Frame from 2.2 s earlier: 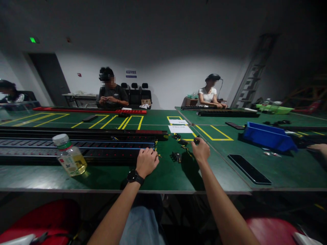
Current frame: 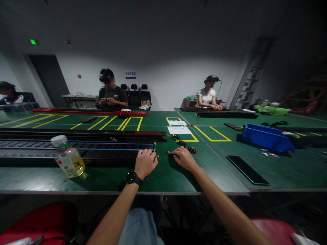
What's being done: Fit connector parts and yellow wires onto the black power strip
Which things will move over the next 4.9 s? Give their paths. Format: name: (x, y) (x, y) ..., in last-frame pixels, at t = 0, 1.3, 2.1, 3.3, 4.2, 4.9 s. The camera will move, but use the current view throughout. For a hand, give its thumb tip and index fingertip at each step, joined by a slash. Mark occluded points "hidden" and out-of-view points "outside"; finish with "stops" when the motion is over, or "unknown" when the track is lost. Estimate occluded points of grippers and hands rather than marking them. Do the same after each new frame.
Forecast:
black connector block: (171, 154) (172, 156) (163, 162) (162, 158) stops
right hand: (174, 156)/(170, 155) (173, 157)/(169, 148) (167, 162)/(168, 165) (164, 164)/(159, 159) (164, 165)/(162, 160) (164, 164)/(163, 160)

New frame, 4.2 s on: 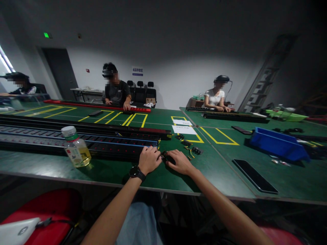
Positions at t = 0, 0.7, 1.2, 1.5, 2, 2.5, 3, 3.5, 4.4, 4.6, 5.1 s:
short yellow wire: (191, 154) (191, 154) (191, 154) (191, 154) hidden hidden hidden (182, 152) (175, 149) (175, 148) (173, 150)
right hand: (167, 162)/(165, 157) (167, 162)/(166, 158) (167, 162)/(166, 158) (169, 159)/(167, 156) (180, 153)/(178, 149) (178, 154)/(177, 148) (178, 152)/(180, 147) (187, 152)/(185, 146) (184, 152)/(179, 150) (180, 151)/(179, 150) (179, 150)/(178, 150)

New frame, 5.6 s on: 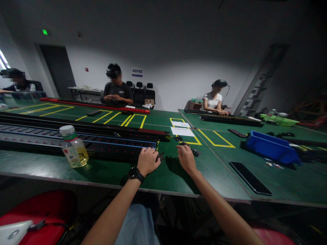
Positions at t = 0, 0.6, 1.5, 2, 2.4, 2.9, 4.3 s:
left hand: (159, 158)/(157, 158) (159, 158)/(156, 158) (159, 158)/(157, 158) (159, 158)/(156, 158) (159, 158)/(157, 158) (159, 159)/(157, 158) (169, 173)/(166, 175)
right hand: (179, 148)/(175, 147) (198, 150)/(196, 147) (182, 152)/(181, 155) (182, 153)/(181, 156) (183, 153)/(183, 153) (183, 150)/(181, 148) (174, 171)/(175, 173)

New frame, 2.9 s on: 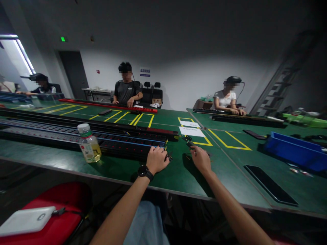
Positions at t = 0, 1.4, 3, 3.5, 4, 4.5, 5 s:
left hand: (168, 158)/(165, 157) (178, 172)/(175, 174) unknown
right hand: (193, 150)/(190, 148) (184, 171)/(185, 172) unknown

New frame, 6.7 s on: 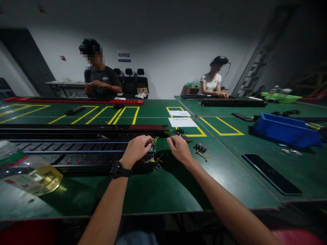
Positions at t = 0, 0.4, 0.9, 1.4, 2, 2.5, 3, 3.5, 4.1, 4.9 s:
right hand: (168, 138)/(169, 145) (168, 139)/(169, 146) (168, 139)/(169, 146) (167, 139)/(170, 147) (161, 146)/(158, 147) (162, 147)/(158, 150) (161, 147)/(158, 150) (161, 147)/(159, 150) (161, 145)/(156, 145) (162, 146)/(156, 147)

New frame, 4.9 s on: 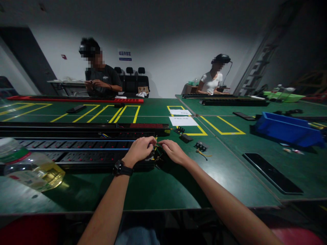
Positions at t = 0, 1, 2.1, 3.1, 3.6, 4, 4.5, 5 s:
right hand: (162, 144)/(157, 145) (162, 146)/(160, 150) stops

